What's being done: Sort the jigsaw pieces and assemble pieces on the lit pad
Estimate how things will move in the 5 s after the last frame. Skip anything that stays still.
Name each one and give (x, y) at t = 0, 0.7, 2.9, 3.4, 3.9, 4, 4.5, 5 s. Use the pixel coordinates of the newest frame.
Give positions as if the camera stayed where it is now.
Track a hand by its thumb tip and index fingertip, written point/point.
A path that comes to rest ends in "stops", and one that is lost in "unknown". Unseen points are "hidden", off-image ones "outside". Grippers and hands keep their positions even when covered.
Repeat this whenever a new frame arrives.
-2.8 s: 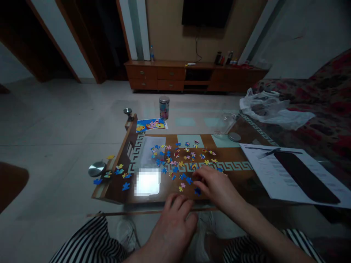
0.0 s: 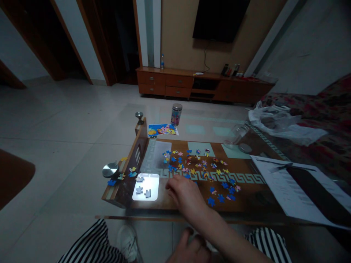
blue jigsaw piece: hidden (173, 181) (157, 201) stops
blue patterned jigsaw piece: hidden hidden hidden hidden hidden (193, 179) (166, 176) (155, 183)
right hand: (172, 190)/(167, 191) (176, 184)/(172, 180) (192, 179)/(187, 178) (203, 185)/(201, 185) (199, 185)/(193, 182) (196, 182)/(193, 182) (170, 177)/(166, 175) (188, 185)/(184, 184)

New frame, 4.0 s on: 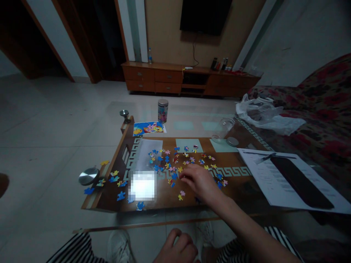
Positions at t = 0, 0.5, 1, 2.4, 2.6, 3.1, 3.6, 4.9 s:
blue patterned jigsaw piece: (180, 178) (152, 177) (139, 186) stops
blue jigsaw piece: hidden hidden hidden (166, 191) (152, 196) (143, 194) (143, 194) hidden
left hand: outside/(194, 255) outside/(193, 257) outside/(195, 261) outside/(193, 260) outside/(194, 261) outside/(193, 262) (189, 234)/(191, 234) (169, 237)/(177, 215)
right hand: (183, 181)/(179, 181) (155, 178)/(151, 177) (174, 184)/(170, 184) (166, 189)/(164, 192) (154, 190)/(150, 193) (185, 170)/(179, 170) (217, 178)/(215, 180) (228, 178)/(226, 181)

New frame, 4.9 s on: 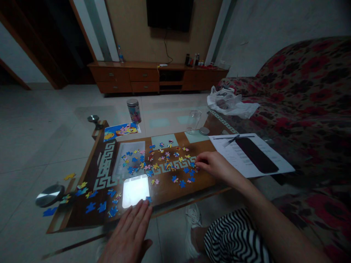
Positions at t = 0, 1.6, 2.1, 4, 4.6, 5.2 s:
blue jigsaw piece: (196, 165) (133, 203) (134, 197) stops
yellow jigsaw piece: hidden hidden hidden hidden (177, 154) (146, 166)
right hand: (197, 164)/(195, 167) (134, 209)/(136, 202) (201, 149)/(197, 150) (165, 154)/(163, 156) (177, 157)/(176, 157) (117, 175)/(117, 174)

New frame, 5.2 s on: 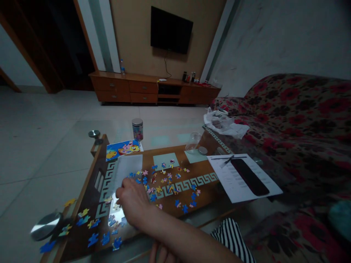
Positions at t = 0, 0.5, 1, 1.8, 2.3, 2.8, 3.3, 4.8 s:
yellow jigsaw piece: (149, 190) (117, 204) stops
right hand: (122, 201)/(121, 200) (196, 183)/(192, 180) (194, 201)/(189, 184) (189, 211)/(177, 205) (177, 169)/(171, 162) (175, 167)/(171, 160) (161, 170)/(159, 163) (161, 178)/(157, 174)

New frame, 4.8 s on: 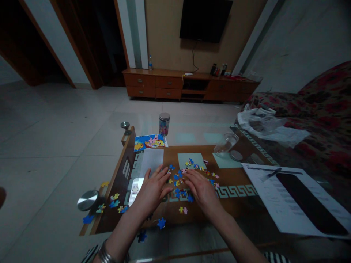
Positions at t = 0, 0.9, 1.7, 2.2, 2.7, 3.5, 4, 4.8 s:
blue jigsaw piece: (172, 167) (172, 167) (172, 168) hidden hidden hidden hidden (123, 180)
left hand: (169, 185)/(171, 173) (166, 190)/(171, 183) (174, 176)/(176, 176) (174, 175)/(176, 175) (176, 173)/(178, 176) (173, 174)/(176, 175) (174, 174)/(178, 175) (121, 177)/(122, 179)
right hand: (188, 180)/(183, 175) (202, 179)/(198, 178) (201, 178)/(197, 178) (204, 179)/(199, 178) (203, 179)/(198, 178) (202, 180)/(197, 179) (200, 180)/(197, 181) (198, 179)/(194, 180)

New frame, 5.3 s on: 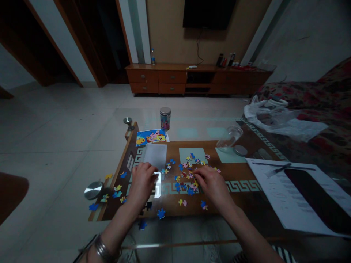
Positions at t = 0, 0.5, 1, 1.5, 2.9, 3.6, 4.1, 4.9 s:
blue and yellow jigsaw piece: hidden hidden hidden (134, 165) (130, 177) stops
left hand: (154, 174)/(156, 173) (177, 176)/(178, 177) (175, 176)/(178, 176) (134, 166)/(136, 165) (184, 199)/(190, 189) (172, 188)/(176, 182) (179, 192)/(185, 187) (188, 200)/(188, 188)
right hand: (197, 174)/(194, 175) (199, 175)/(196, 175) (198, 175)/(194, 176) (198, 175)/(194, 176) (210, 181)/(205, 181) (212, 182)/(207, 181) (204, 183)/(203, 182) (197, 177)/(190, 175)

